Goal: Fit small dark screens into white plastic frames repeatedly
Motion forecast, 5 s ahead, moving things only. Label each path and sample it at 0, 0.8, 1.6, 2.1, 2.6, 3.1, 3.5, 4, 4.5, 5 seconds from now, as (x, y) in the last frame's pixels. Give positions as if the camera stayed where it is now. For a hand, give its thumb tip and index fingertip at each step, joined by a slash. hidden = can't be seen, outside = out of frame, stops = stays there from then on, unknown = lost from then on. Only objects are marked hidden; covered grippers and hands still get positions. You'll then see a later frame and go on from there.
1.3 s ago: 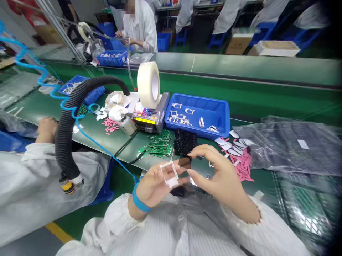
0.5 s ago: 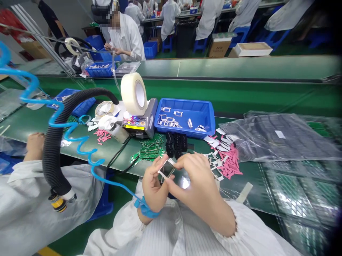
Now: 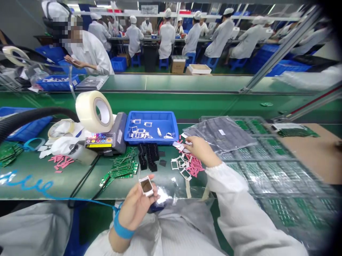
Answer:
white plastic frame: (146, 186) (146, 200) (137, 210) (121, 204) (113, 227) outside (104, 238) (136, 222) (144, 230) (148, 212)
small dark screen: (146, 186) (146, 199) (137, 208) (121, 202) (113, 225) outside (104, 237) (136, 220) hidden hidden
white backlight panel: hidden (172, 174) (143, 190) (132, 188) (138, 201) (128, 195) (132, 207) (143, 216) (145, 225) (147, 211)
left hand: (141, 184)/(150, 177) (139, 200)/(154, 190) (129, 214)/(147, 201) (112, 201)/(129, 195) (103, 230)/(123, 213) outside/(16, 255) (84, 250)/(115, 214) (123, 215)/(151, 211) (137, 223)/(157, 214) (140, 209)/(154, 196)
right hand: (184, 144)/(185, 143) (174, 163)/(167, 168) (148, 186)/(139, 185) (154, 184)/(154, 183) (142, 203)/(133, 194) (127, 193)/(125, 187) (137, 215)/(135, 202) (152, 215)/(144, 220) outside/(141, 235) (196, 174)/(195, 176)

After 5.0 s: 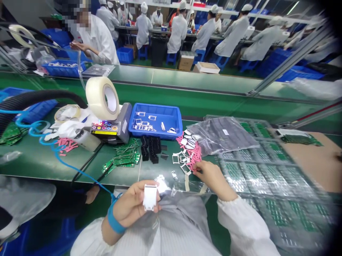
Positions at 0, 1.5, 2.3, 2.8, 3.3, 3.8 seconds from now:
white plastic frame: (150, 197) (153, 194) (137, 201) (134, 200) (85, 211) (33, 238)
small dark screen: hidden hidden hidden hidden (85, 210) (32, 237)
white backlight panel: (150, 196) (153, 194) (137, 201) (133, 200) hidden hidden
pink connector strip: hidden (155, 184) (139, 189) (139, 198) hidden hidden
left hand: (144, 194)/(157, 184) (146, 192)/(159, 182) (132, 197)/(144, 197) (132, 216)/(140, 189) (77, 216)/(78, 207) (26, 245)/(22, 232)
right hand: (196, 169)/(195, 171) (165, 181)/(164, 185) (139, 190)/(132, 188) (134, 210)/(136, 193) (96, 199)/(95, 193) (117, 138)/(117, 139)

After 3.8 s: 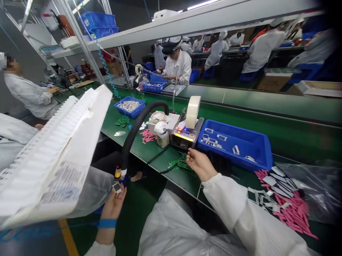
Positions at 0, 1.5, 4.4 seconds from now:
white plastic frame: (117, 188) (216, 183) (242, 201)
small dark screen: (117, 188) (216, 182) hidden
left hand: (115, 190)/(114, 181) (215, 182)/(214, 172) (238, 192)/(241, 193)
right hand: (189, 145)/(187, 147) (222, 180)/(224, 187) outside

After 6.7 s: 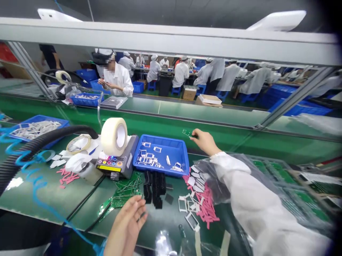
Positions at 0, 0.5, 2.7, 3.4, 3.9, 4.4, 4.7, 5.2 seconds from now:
green circuit board: (189, 134) hidden hidden (160, 144) stops
white plastic frame: hidden hidden outside outside outside outside outside (123, 253)
small dark screen: hidden hidden hidden outside outside outside outside (137, 232)
left hand: (138, 201)/(138, 196) (135, 214)/(136, 211) outside unknown
right hand: (189, 139)/(190, 136) (177, 145)/(179, 144) outside outside outside outside (159, 253)/outside (165, 233)/(165, 246)

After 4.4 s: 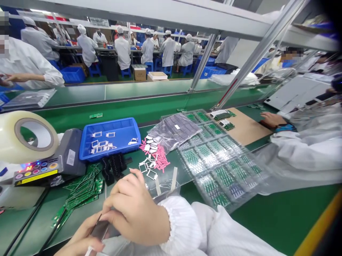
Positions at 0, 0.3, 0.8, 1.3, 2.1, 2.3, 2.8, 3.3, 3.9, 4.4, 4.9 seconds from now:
white plastic frame: (91, 252) outside (70, 231) (75, 244) outside outside outside outside (68, 228) (72, 218) (91, 209)
small dark screen: (100, 229) (101, 225) (84, 207) (87, 214) (65, 243) (72, 238) (79, 220) (60, 227) (91, 213) (73, 217) (91, 207)
left hand: (93, 233)/(100, 217) outside/(100, 242) (55, 226)/(82, 214) (58, 242)/(89, 224) outside outside outside/(80, 235) (13, 251)/(55, 232) (68, 238)/(72, 209) unknown
right hand: (98, 213)/(106, 212) (102, 208)/(106, 211) (126, 193)/(128, 201) (88, 223)/(82, 216) (83, 214)/(81, 222) (85, 212)/(83, 222) (96, 208)/(97, 219) (105, 204)/(101, 195) (94, 213)/(95, 203) (79, 224)/(88, 214) (93, 214)/(101, 206)

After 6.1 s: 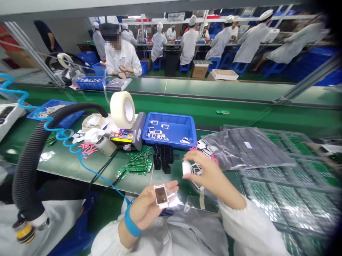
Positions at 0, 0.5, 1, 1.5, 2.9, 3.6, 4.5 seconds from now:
white plastic frame: (161, 196) (152, 213) (144, 204) (126, 195) (162, 223) (166, 229) (169, 212)
small dark screen: (161, 195) (151, 211) (144, 202) (125, 194) hidden hidden hidden
white backlight panel: (186, 169) (161, 193) (146, 184) (135, 183) (163, 219) (167, 228) (169, 211)
left hand: (155, 190)/(168, 188) (144, 212)/(159, 205) (141, 205)/(153, 192) (116, 191)/(138, 179) (156, 200)/(172, 221) (166, 207)/(172, 227) (162, 202)/(178, 204)
right hand: (185, 171)/(183, 161) (163, 198)/(156, 188) (152, 182)/(150, 181) (163, 189)/(167, 195) (172, 230)/(163, 226) (175, 233)/(167, 228) (221, 190)/(222, 195)

